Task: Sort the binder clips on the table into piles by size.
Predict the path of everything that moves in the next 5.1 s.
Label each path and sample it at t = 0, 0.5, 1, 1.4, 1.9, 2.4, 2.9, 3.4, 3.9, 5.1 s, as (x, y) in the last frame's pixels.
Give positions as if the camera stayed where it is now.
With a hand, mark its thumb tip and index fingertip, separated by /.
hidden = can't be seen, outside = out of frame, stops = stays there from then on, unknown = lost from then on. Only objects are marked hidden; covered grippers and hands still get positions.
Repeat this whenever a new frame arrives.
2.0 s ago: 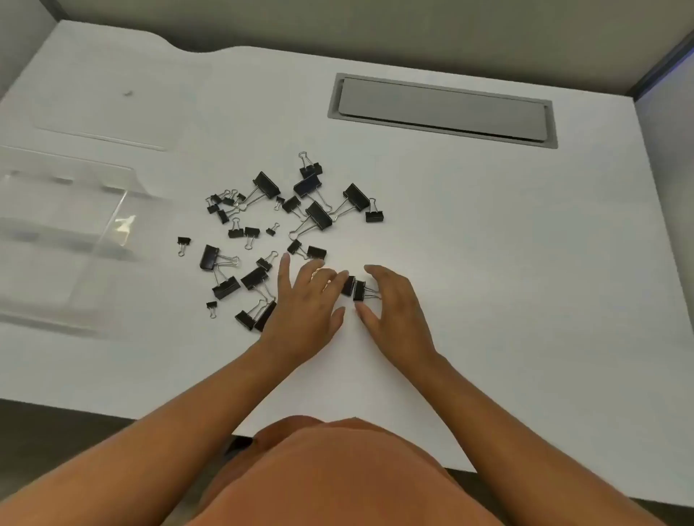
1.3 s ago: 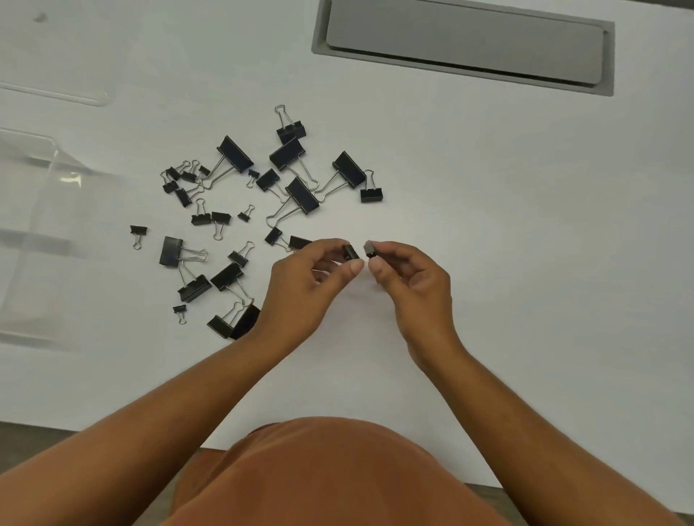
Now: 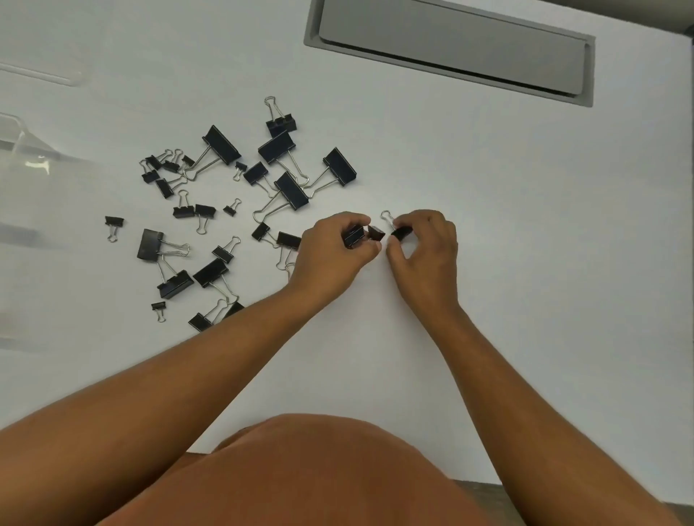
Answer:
medium black binder clip: (354, 235) (388, 231) (418, 214) (435, 207) (435, 207) (435, 207) (435, 207) (435, 207) (435, 207) (441, 199)
medium black binder clip: (375, 233) (406, 231) (437, 229) (461, 227) (461, 227) (461, 227) (461, 227) (461, 227) (461, 227) (482, 230)
medium black binder clip: (401, 231) (411, 225) (436, 207) (455, 194) stops
medium black binder clip: (288, 241) (288, 241) (288, 241) (288, 241) (322, 248) (454, 208) (457, 209) (460, 210) (460, 210) (488, 210)
medium black binder clip: (255, 174) (255, 174) (255, 174) (255, 174) (255, 174) (255, 174) (255, 174) (256, 173) (239, 161) (429, 191)
left hand: (376, 242)/(369, 219) (370, 251)/(378, 210) (316, 307)/(334, 297) (275, 323)/(291, 315) (268, 343)/(282, 332) (278, 276)/(288, 262) (248, 181)/(247, 150) (262, 184)/(257, 165) (254, 174)/(256, 159) (429, 202)/(443, 186)
right hand: (396, 241)/(397, 224) (382, 246)/(396, 206) (423, 220)/(418, 203) (377, 222)/(368, 198) (317, 258)/(315, 237) (443, 215)/(456, 208) (434, 216)/(439, 192) (478, 231)/(506, 203) (464, 244)/(491, 215) (471, 227)/(484, 214)

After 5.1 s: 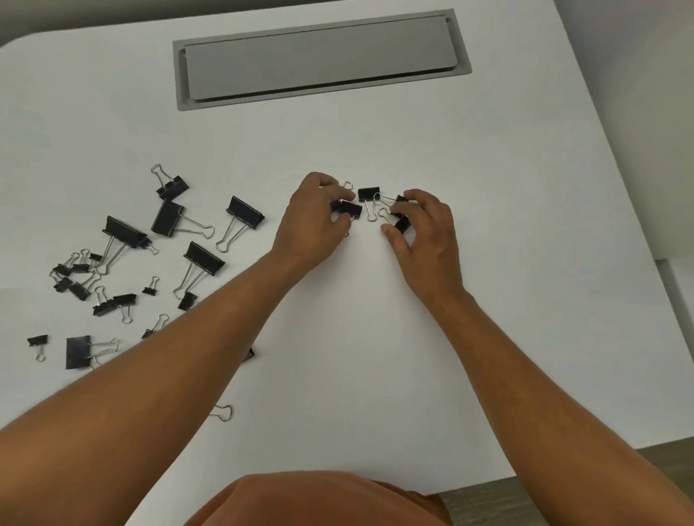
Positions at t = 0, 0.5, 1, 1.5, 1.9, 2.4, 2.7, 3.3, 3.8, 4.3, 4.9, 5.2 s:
medium black binder clip: (352, 209) (361, 204) (367, 188) (373, 190) stops
medium black binder clip: (402, 224) (405, 219) (407, 213) (410, 207) stops
medium black binder clip: (369, 194) (369, 192) (382, 173) stops
medium black binder clip: (400, 204) (403, 196) (400, 186) stops
medium black binder clip: (339, 205) (343, 201) (351, 192) stops
large black binder clip: (179, 403) (179, 403) (179, 403) (179, 403) (179, 403) (179, 403) (138, 409) (63, 369) (52, 360) (244, 332) (377, 272) (416, 270)
large black binder clip: (204, 258) (204, 258) (204, 258) (204, 258) (204, 258) (204, 258) (204, 258) (204, 258) (176, 296) (274, 296) (389, 296) (424, 276)
large black binder clip: (245, 213) (245, 213) (245, 213) (245, 213) (245, 213) (245, 213) (245, 213) (245, 213) (245, 213) (245, 213) (248, 212) (314, 230)
left hand: (342, 215)/(350, 196) (355, 220)/(337, 183) (361, 206)/(349, 169) (311, 336)/(310, 295) (174, 449)/(169, 430) (147, 453)/(141, 412) (104, 441)/(112, 397) (32, 359)/(73, 344) (49, 391)/(23, 339) (235, 350)/(236, 314) (262, 220)/(228, 193) (332, 240)/(307, 213)
right hand: (390, 226)/(398, 209) (377, 218)/(377, 178) (377, 192)/(384, 159) (347, 307)/(360, 274) (251, 392)/(236, 367) (172, 435)/(171, 380) (124, 431)/(138, 392) (197, 294)/(152, 256) (173, 320)/(165, 283) (259, 336)/(250, 316) (389, 258)/(372, 264) (405, 276)/(406, 259)

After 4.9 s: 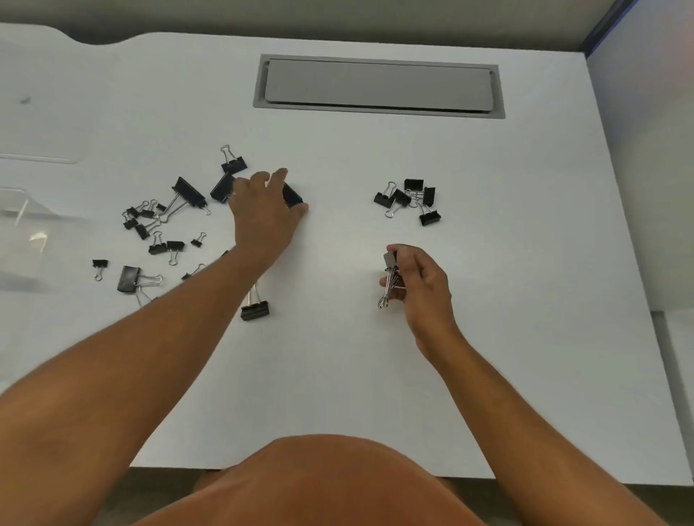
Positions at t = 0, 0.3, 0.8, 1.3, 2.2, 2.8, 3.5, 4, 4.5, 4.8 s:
large black binder clip: (390, 261) (424, 269) (439, 277) (456, 273) (456, 273) (456, 273) (456, 273) (456, 273) (456, 273) (471, 275)
large black binder clip: (397, 282) (431, 274) (453, 285) (473, 293) (482, 299) stops
large black binder clip: (292, 195) (344, 218) (405, 283) (437, 297) stops
large black binder clip: (189, 193) (189, 193) (189, 193) (189, 193) (189, 193) (161, 183) (377, 308) (435, 310) (425, 296) (443, 298)
large black binder clip: (223, 188) (223, 188) (223, 188) (223, 188) (223, 188) (220, 189) (418, 326) (461, 308) (450, 306) (467, 307)
left hand: (302, 204)/(279, 176) (357, 229)/(341, 203) (408, 282)/(398, 261) (426, 306)/(420, 279) (177, 228)/(173, 205) (163, 191)/(155, 171) (393, 315)/(379, 299) (426, 309)/(425, 306) (420, 309)/(430, 278) (435, 313)/(432, 267)
right hand: (403, 250)/(387, 253) (413, 270)/(418, 258) (437, 301)/(456, 264) (460, 311)/(483, 275) (223, 225)/(219, 193) (216, 197)/(218, 180) (406, 332)/(422, 315) (455, 314)/(470, 295) (425, 311)/(437, 276) (439, 313)/(457, 269)

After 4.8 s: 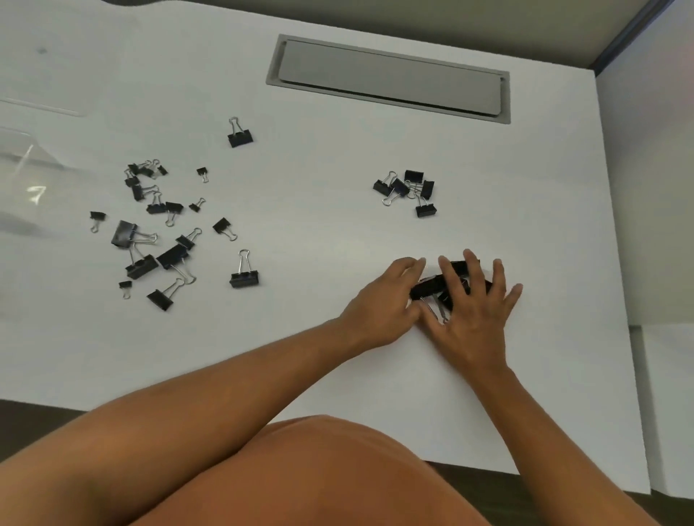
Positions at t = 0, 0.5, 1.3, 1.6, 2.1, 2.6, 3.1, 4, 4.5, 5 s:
large black binder clip: (427, 287) (408, 293) stops
large black binder clip: (449, 298) (460, 315) stops
medium-large black binder clip: (244, 279) (244, 279) (187, 261) (126, 252) (95, 262) (70, 272) (62, 264) (42, 249) (61, 251) (26, 287)
medium-large black binder clip: (172, 257) (172, 257) (169, 255) (167, 254) (160, 255) (98, 277) (90, 272) (76, 256) (81, 260) (43, 289)
medium-large black binder clip: (141, 267) (141, 267) (141, 267) (141, 267) (141, 267) (135, 265) (129, 263) (28, 274) stops
medium-large black binder clip: (125, 234) (125, 234) (125, 234) (125, 234) (125, 234) (125, 234) (125, 234) (133, 240) (138, 243) (126, 249)
left hand: (417, 300)/(420, 256) (257, 299)/(259, 271) (148, 263)/(161, 237) (120, 259)/(123, 244) (90, 277)/(92, 255) (56, 267)/(77, 267) (52, 263)/(65, 256) (41, 243)/(64, 236) (86, 269)/(75, 240) (55, 295)/(34, 268)
right hand: (421, 301)/(444, 261) (287, 308)/(289, 276) (174, 267)/(182, 257) (145, 235)/(149, 238) (132, 265)/(134, 245) (55, 293)/(78, 263) (123, 272)/(142, 246) (76, 252)/(84, 223) (119, 256)/(122, 234) (112, 270)/(109, 251)

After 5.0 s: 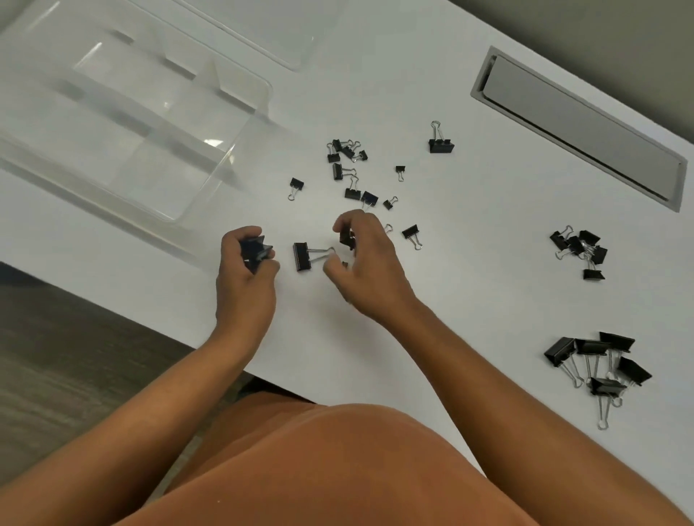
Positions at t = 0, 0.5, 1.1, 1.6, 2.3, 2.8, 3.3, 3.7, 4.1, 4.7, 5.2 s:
medium-large black binder clip: (252, 247) (269, 248) (477, 275) (492, 240) (487, 233) (488, 235) (488, 235) (488, 235) (488, 235) (485, 230) (489, 200)
medium-large black binder clip: (261, 253) (280, 253) (502, 270) (516, 230) (505, 215) (505, 215) (506, 219) (513, 216) (513, 216) (507, 211) (517, 156)
medium-large black binder clip: (303, 256) (315, 236) hidden hidden (510, 266) (505, 266) (500, 266) (500, 266) (500, 266) (490, 251) (504, 194)
medium-large black binder clip: (347, 236) (341, 237) (503, 279) (504, 241) (525, 184) stops
medium-large black binder clip: (440, 145) (440, 145) (440, 145) (440, 145) (440, 145) (440, 145) (440, 145) (446, 146) (492, 198) hidden hidden
left hand: (271, 262)/(262, 230) (292, 260)/(274, 219) (503, 280)/(492, 270) (499, 240)/(491, 220) (490, 257)/(475, 218) (485, 253)/(478, 218) (492, 253)/(477, 224) (460, 155)/(450, 127) (510, 202)/(508, 188) (501, 257)/(497, 215) (512, 201)/(512, 160)
right hand: (336, 256)/(336, 235) (311, 242)/(313, 224) (500, 277)/(499, 269) (510, 243)/(514, 225) (501, 261)/(517, 239) (514, 222)/(525, 200) (510, 222)/(502, 215) (538, 231)/(530, 217) (545, 244)/(533, 231) (504, 247)/(513, 220) (513, 183)/(526, 162)

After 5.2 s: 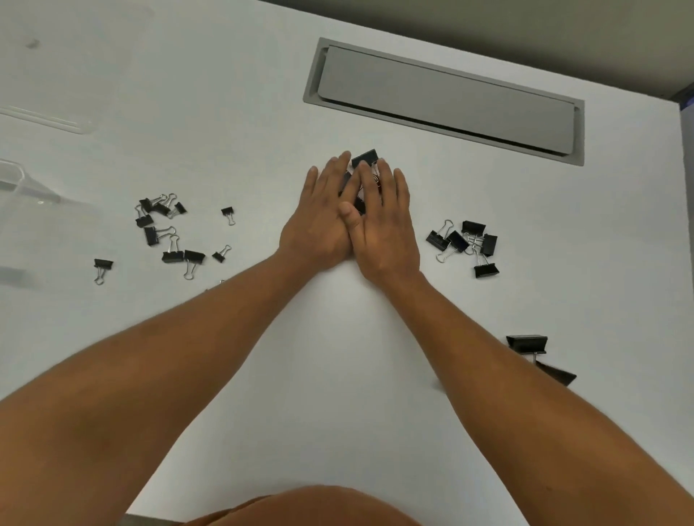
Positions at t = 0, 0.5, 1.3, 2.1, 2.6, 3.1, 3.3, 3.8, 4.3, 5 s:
medium-large black binder clip: (340, 218) (343, 184) stops
medium-large black binder clip: (360, 205) (381, 211) stops
small black binder clip: (250, 283) (250, 283) (245, 301) hidden hidden (296, 312) stops
medium black binder clip: (178, 372) (178, 372) (178, 372) (178, 368) (174, 367) (112, 338) (117, 338) (118, 338) (120, 338) (119, 328)
tiny black binder clip: (219, 256) (219, 256) (219, 256) (219, 256) (219, 256) (220, 266) (215, 277) (202, 305) (187, 336) hidden
tiny black binder clip: (174, 347) (174, 347) (174, 347) (174, 347) (174, 347) (174, 347) (174, 347) (182, 344) (190, 344) (190, 344)
left hand: (368, 212)/(358, 165) (313, 312)/(312, 270) (180, 399)/(162, 334) (183, 382)/(166, 358) (174, 383)/(168, 354) (107, 354)/(107, 325) (111, 356)/(107, 319) (104, 353)/(102, 322) (118, 351)/(117, 324) (110, 340)/(109, 309)
right hand: (348, 197)/(369, 165) (355, 312)/(373, 281) (233, 309)/(235, 297) (288, 318)/(283, 308) (266, 304)/(264, 292) (213, 275)/(218, 261) (213, 300)/(213, 297) (194, 348)/(184, 332) (180, 269)/(189, 258) (184, 292)/(180, 287)

